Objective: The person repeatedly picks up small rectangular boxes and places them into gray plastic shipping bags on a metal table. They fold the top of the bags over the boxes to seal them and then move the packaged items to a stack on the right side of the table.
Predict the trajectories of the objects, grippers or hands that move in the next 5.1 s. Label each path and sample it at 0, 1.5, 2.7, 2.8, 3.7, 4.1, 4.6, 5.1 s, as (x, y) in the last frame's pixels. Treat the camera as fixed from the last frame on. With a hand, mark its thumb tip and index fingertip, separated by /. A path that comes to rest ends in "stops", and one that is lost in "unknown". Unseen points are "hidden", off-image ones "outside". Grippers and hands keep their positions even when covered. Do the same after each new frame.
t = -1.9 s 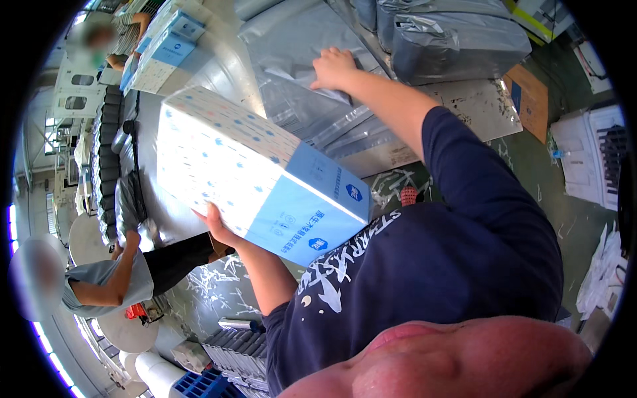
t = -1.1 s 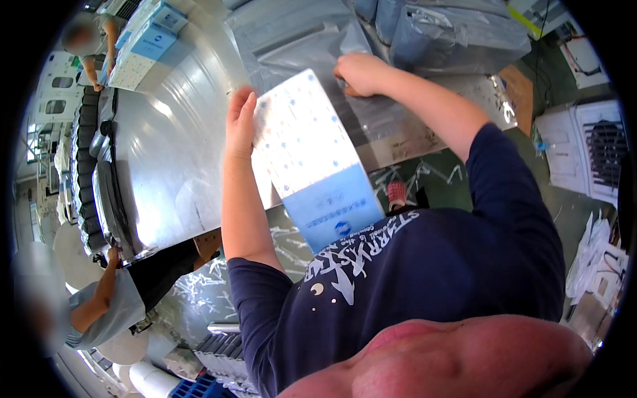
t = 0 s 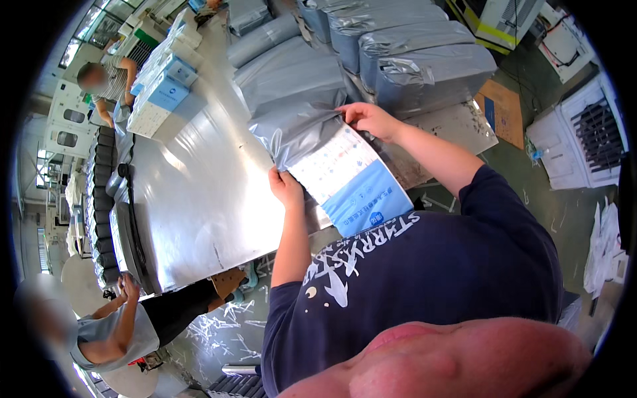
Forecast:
blue and white tissue box: (346, 179) (314, 151) (321, 174) (321, 175) (344, 213) hidden hidden hidden
gray plastic shipping bag: (297, 109) (268, 95) (279, 121) (276, 123) (306, 158) (302, 135) (299, 137) (298, 141)
left hand: (283, 166)/(285, 166) (268, 135)/(263, 130) (275, 166)/(268, 162) (275, 170)/(268, 164) (318, 240)/(306, 232) (319, 220)/(315, 221) (311, 225)/(314, 229) (316, 232)/(317, 241)
right hand: (351, 126)/(346, 123) (303, 89)/(302, 89) (323, 119)/(325, 124) (321, 121)/(325, 122) (386, 194)/(386, 190) (401, 192)/(403, 189) (387, 215)/(379, 213) (345, 221)/(338, 213)

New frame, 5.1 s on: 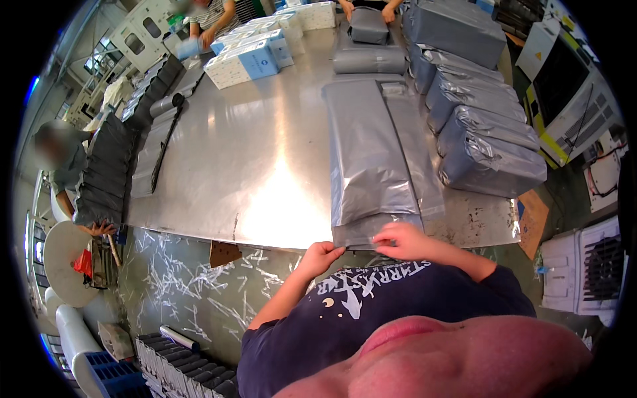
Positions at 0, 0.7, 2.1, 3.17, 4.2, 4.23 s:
gray plastic shipping bag: (370, 164) (368, 162) (367, 177) (504, 194) stops
left hand: (343, 250)/(338, 258) (344, 257)/(338, 261) (325, 223)/(332, 223) (426, 170)/(418, 148) (262, 68)/(255, 52) (263, 71)/(255, 56)
right hand: (380, 251)/(376, 242) (400, 239)/(404, 243) (384, 217)/(382, 185) (492, 227)/(490, 222) (363, 156)/(370, 134) (364, 156)/(371, 135)

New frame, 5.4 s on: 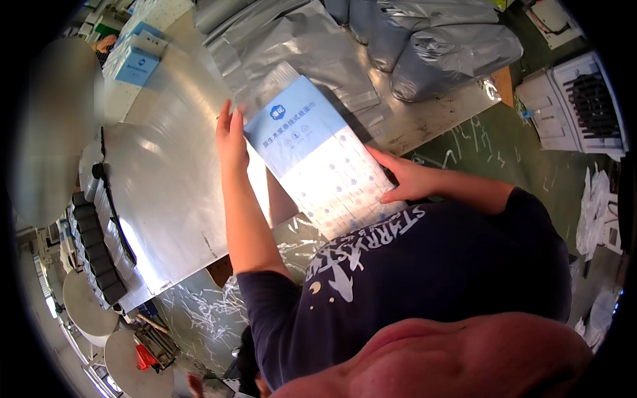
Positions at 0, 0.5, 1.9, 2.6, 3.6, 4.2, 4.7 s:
blue and white tissue box: (320, 159) (342, 147) (340, 117) (323, 108) (320, 120) hidden hidden
gray plastic shipping bag: (304, 60) (294, 49) (283, 42) (276, 37) (274, 57) (304, 64) (306, 81)
left hand: (244, 113)/(228, 102) (289, 90)/(278, 72) (277, 85)/(275, 90) (274, 83)/(258, 79) (262, 116)/(260, 112) (314, 164)/(307, 156) (309, 180)/(309, 184)
right hand: (381, 188)/(362, 148) (338, 69)/(336, 69) (351, 64)/(352, 64) (338, 58)/(335, 54) (352, 79)/(350, 80) (390, 138)/(394, 137) (337, 181)/(332, 172)

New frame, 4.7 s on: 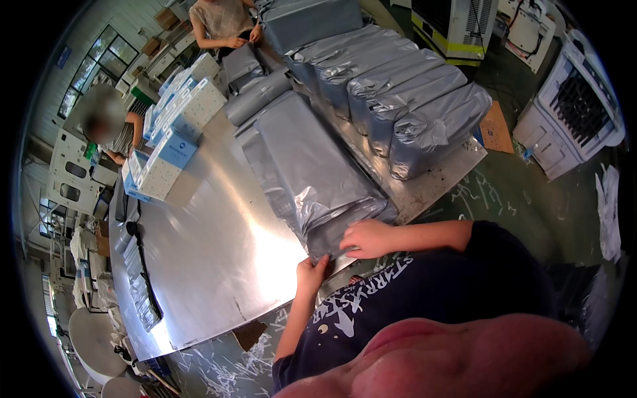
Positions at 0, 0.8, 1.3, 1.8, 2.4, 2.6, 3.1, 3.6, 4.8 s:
gray plastic shipping bag: (318, 174) (324, 177) (338, 186) (337, 186) (473, 175) (460, 166) (447, 164) (444, 167) (445, 171)
left hand: (328, 256)/(329, 260) (297, 269)/(298, 254) (317, 241)/(324, 242) (323, 235)/(329, 239) (438, 184)/(428, 172) (432, 160)/(424, 148) (413, 202)/(421, 182) (407, 194)/(398, 161) (361, 140)/(342, 124)
right hand: (351, 254)/(346, 247) (471, 259)/(463, 256) (390, 195)/(389, 208) (364, 184)/(365, 170) (476, 209)/(479, 203) (475, 184)/(484, 180) (450, 197)/(456, 177) (485, 162)/(488, 156) (465, 195)/(463, 194)

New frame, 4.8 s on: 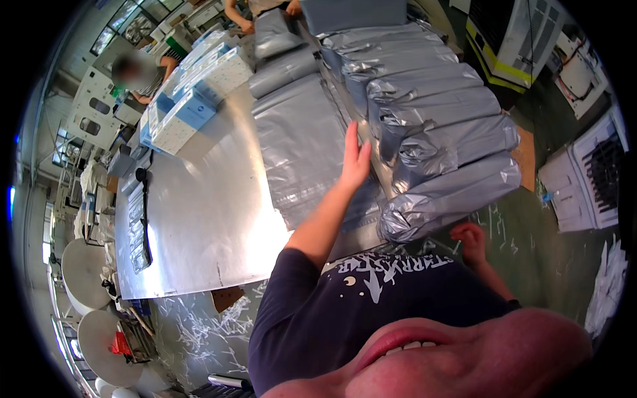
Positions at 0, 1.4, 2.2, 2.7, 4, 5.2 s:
gray plastic shipping bag: (456, 149) (370, 18) hidden hidden hidden hidden
gray plastic shipping bag: (450, 199) (382, 68) (419, 101) stops
blue and white tissue box: (182, 121) (182, 121) (183, 127) (209, 158) (352, 223) hidden
gray plastic shipping bag: (304, 149) (304, 149) (304, 149) (304, 149) (309, 133) (340, 196)
sealed gray package: (436, 114) outside hidden hidden hidden hidden
left hand: (370, 146)/(355, 124) (307, 1)/(316, 7) (192, 122)/(181, 107) (204, 147)/(193, 144) (318, 171)/(303, 149) (324, 270)/(324, 263)
right hand: (462, 230)/(460, 227) (397, 131)/(396, 103) (318, 179)/(312, 160) (321, 160)/(322, 138) (342, 141)/(342, 140) (403, 248)/(402, 246)

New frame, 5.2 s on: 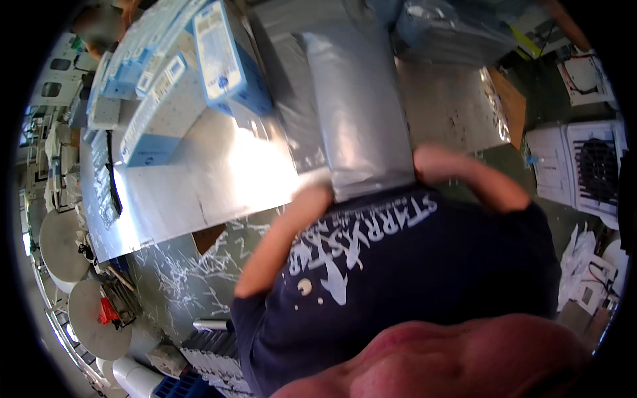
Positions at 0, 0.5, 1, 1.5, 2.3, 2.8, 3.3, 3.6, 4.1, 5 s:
gray plastic shipping bag: (358, 109) (352, 100) (349, 102) (348, 107) (493, 127) (474, 97) (465, 46) stops
blue and white tissue box: (231, 60) (231, 60) (231, 60) (231, 60) (231, 60) (231, 60) (242, 82) (218, 106) (337, 151) (359, 152)
gray plastic shipping bag: hidden hidden hidden hidden (337, 59) (337, 59) (337, 59) (337, 59) (337, 59) (322, 48)
left hand: (329, 194)/(328, 187) (332, 170)/(327, 180) (302, 183)/(303, 168) (314, 150)/(322, 160) (441, 95)/(454, 91) (303, 35)/(284, 8) (239, 90)/(216, 68) (205, 139)/(175, 114) (271, 87)/(271, 81) (303, 90)/(291, 71)
right hand: (421, 177)/(419, 174) (384, 172)/(382, 165) (474, 207)/(465, 187) (407, 129)/(407, 136) (462, 189)/(458, 160) (506, 117)/(486, 75) (450, 82)/(444, 56) (420, 140)/(417, 112) (373, 141)/(362, 116) (367, 80)/(369, 76)

